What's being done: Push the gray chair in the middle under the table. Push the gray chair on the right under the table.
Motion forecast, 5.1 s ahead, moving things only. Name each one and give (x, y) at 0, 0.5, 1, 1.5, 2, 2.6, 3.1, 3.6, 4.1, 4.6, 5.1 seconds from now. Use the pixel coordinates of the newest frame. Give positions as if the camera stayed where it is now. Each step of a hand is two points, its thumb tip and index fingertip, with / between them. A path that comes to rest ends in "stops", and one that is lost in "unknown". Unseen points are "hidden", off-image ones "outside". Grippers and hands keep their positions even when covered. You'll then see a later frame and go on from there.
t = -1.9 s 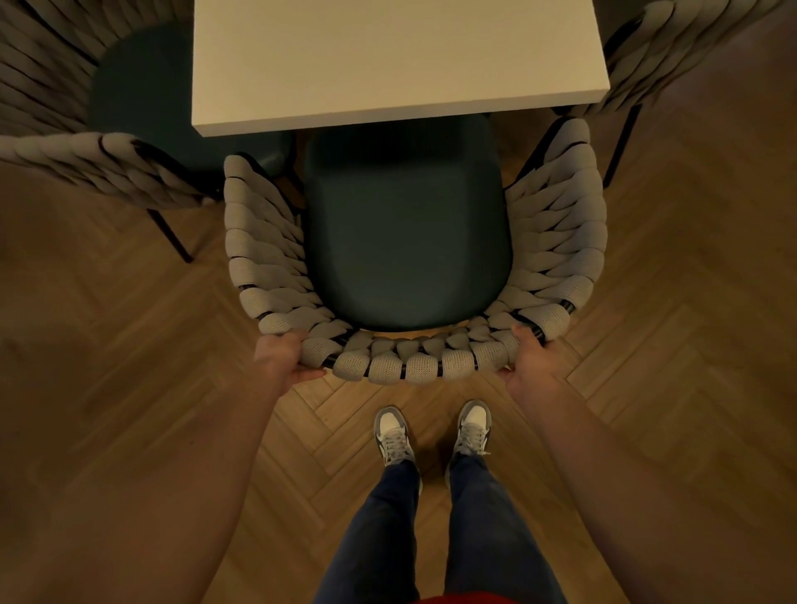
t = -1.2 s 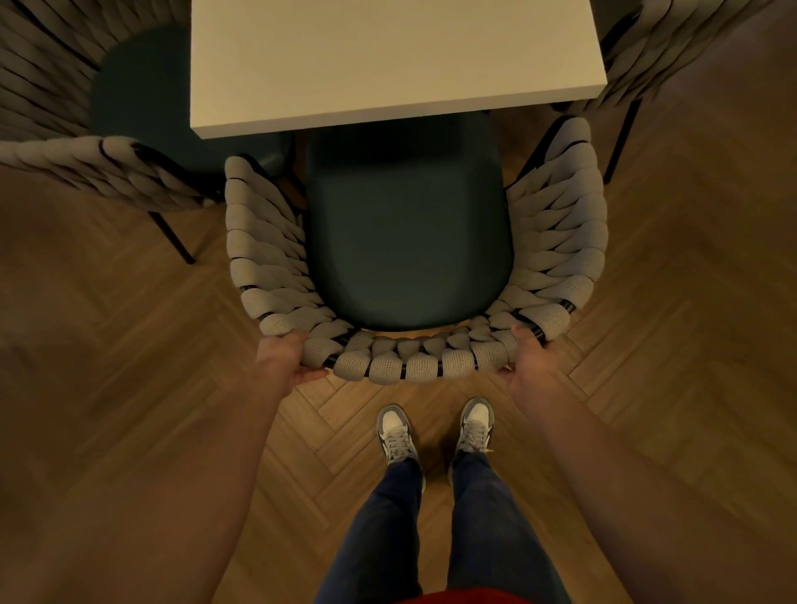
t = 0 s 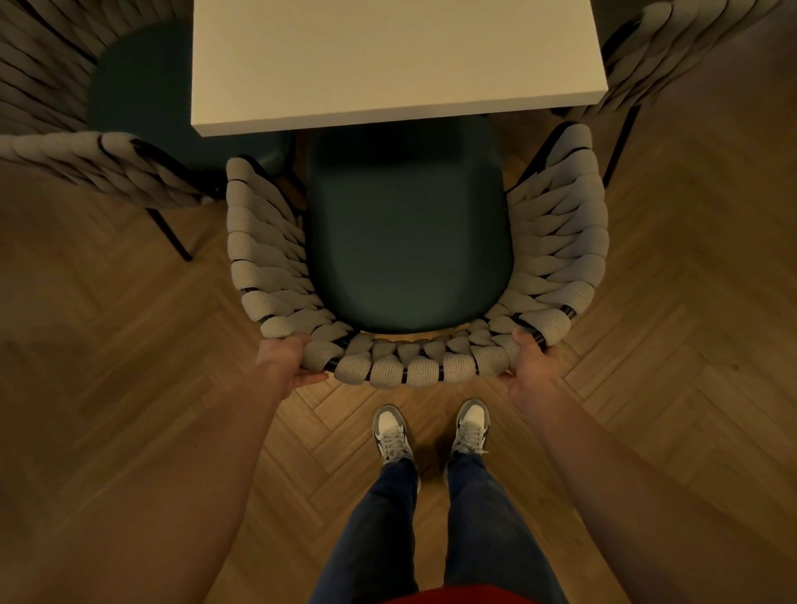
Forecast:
gray woven chair with green seat: (122, 103) (122, 103) (122, 103) (122, 103) (122, 103) (122, 103) (122, 103) (122, 103) (122, 103) (122, 103) (129, 85)
left hand: (313, 337)/(304, 339) (313, 337)/(304, 340) (311, 337)/(303, 341) (282, 355)/(285, 357) (176, 378)/(190, 378) outside outside outside outside outside outside
right hand: (511, 332)/(522, 332) (513, 333)/(523, 332) (514, 333)/(525, 335) (503, 350)/(507, 365) (275, 335)/(278, 333) (36, 239)/(55, 229) outside outside outside outside outside

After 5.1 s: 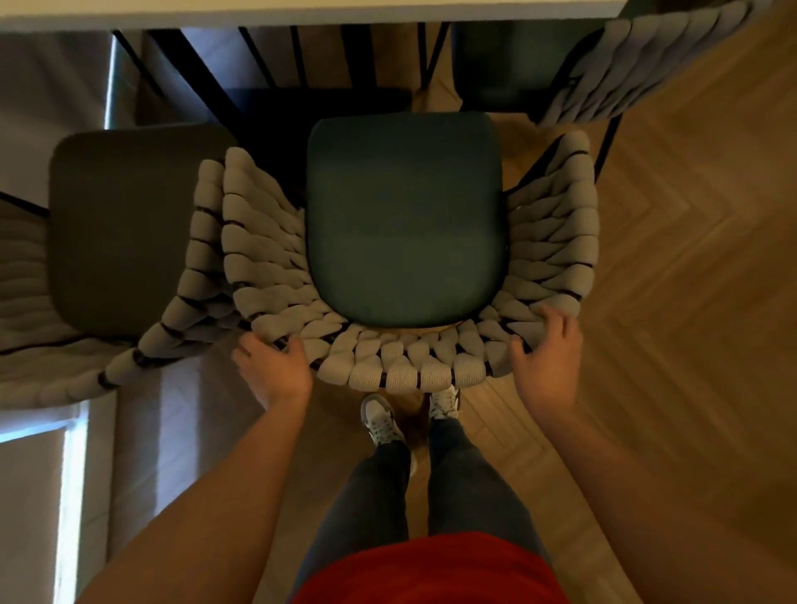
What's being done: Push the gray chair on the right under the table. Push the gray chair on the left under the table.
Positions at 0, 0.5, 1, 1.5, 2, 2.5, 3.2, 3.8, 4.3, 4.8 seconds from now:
gray woven chair with olive-brown seat: (124, 255) (124, 255) (124, 255) (124, 255) (124, 255) (124, 255) (183, 266) (173, 266) (136, 257) (117, 246)
left hand: (295, 337)/(263, 335) (287, 324)/(255, 327) (273, 317)/(247, 320) (272, 329)/(246, 329) (187, 386)/(190, 387) (31, 419)/(61, 420) outside outside outside outside
right hand: (512, 338)/(537, 308) (549, 301)/(573, 288) (535, 302)/(559, 287) (530, 314)/(555, 301) (463, 365)/(505, 360) (232, 401)/(226, 399) (144, 326)/(184, 325) (146, 323)/(182, 326) (106, 307)/(139, 302) (86, 296)/(117, 292)

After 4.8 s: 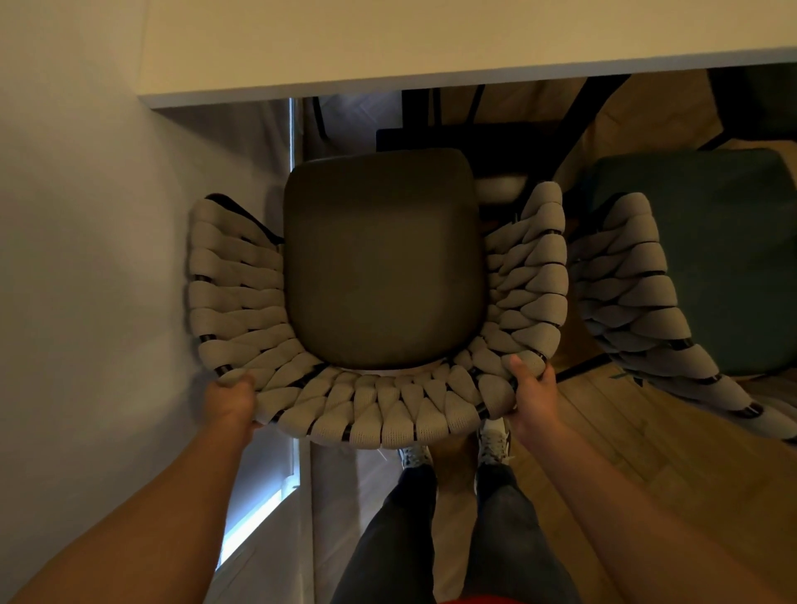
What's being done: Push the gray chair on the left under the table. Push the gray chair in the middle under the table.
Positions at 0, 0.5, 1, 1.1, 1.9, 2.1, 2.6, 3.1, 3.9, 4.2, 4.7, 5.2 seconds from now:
gray woven chair with green seat: (710, 284) (710, 284) (710, 284) (710, 284) (710, 284) (710, 284) (710, 284) (706, 288) (713, 295) (695, 302) (684, 292) (698, 281)
left hand: (252, 374)/(243, 377) (249, 384)/(237, 387) (251, 381)/(237, 385) (251, 379)/(235, 383) (298, 414)/(271, 408) (382, 443)/(359, 432) (668, 449)/(655, 447) (740, 373)/(681, 380) (705, 368)/(658, 384) (671, 380)/(620, 401) (648, 366)/(609, 382) (657, 357)/(619, 377)
right hand: (510, 357)/(521, 350) (508, 360)/(521, 352) (509, 356)/(522, 349) (509, 356)/(523, 349) (576, 393)/(579, 390) (656, 434)/(644, 429) outside outside outside outside outside outside

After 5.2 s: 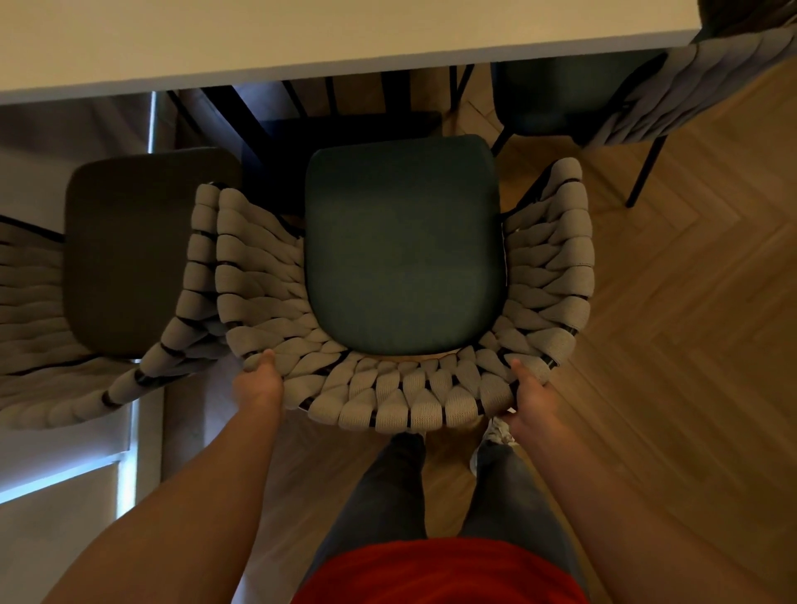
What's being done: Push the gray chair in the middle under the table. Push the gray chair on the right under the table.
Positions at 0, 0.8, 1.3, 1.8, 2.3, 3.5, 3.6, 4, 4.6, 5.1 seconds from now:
gray woven chair with green seat: (608, 95) (608, 95) (608, 95) (608, 95) (608, 95) (608, 95) (608, 95) (608, 95) (608, 95) (592, 66)
gray woven chair with green seat: (405, 279) (403, 285) (402, 281) (404, 282) (407, 278) (489, 219) stops
left hand: (267, 351)/(259, 368) (263, 354)/(256, 372) (265, 351)/(255, 368) (266, 352)/(256, 366) (343, 344)/(326, 336) (756, 96)/(748, 114) (772, 69)/(765, 90) (776, 24)/(758, 66) outside outside
right hand: (510, 359)/(511, 363) (503, 367)/(508, 369) (504, 361)/(509, 367) (504, 361)/(507, 367) (545, 352)/(544, 353) outside outside outside outside outside

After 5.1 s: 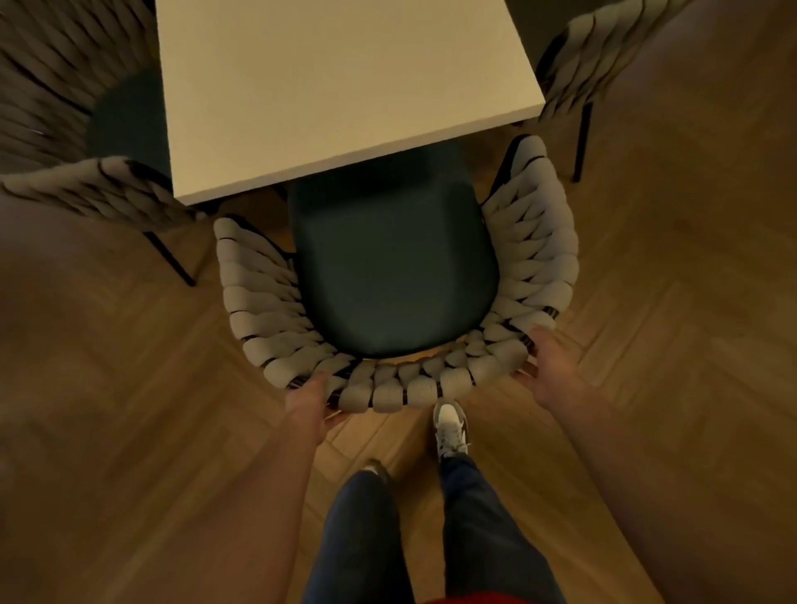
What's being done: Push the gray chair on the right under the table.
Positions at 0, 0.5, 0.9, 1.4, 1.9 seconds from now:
right hand: (531, 325)/(532, 329) (519, 319)/(523, 319) (521, 327)/(527, 323) (518, 322)/(525, 315) (522, 314)/(528, 308)

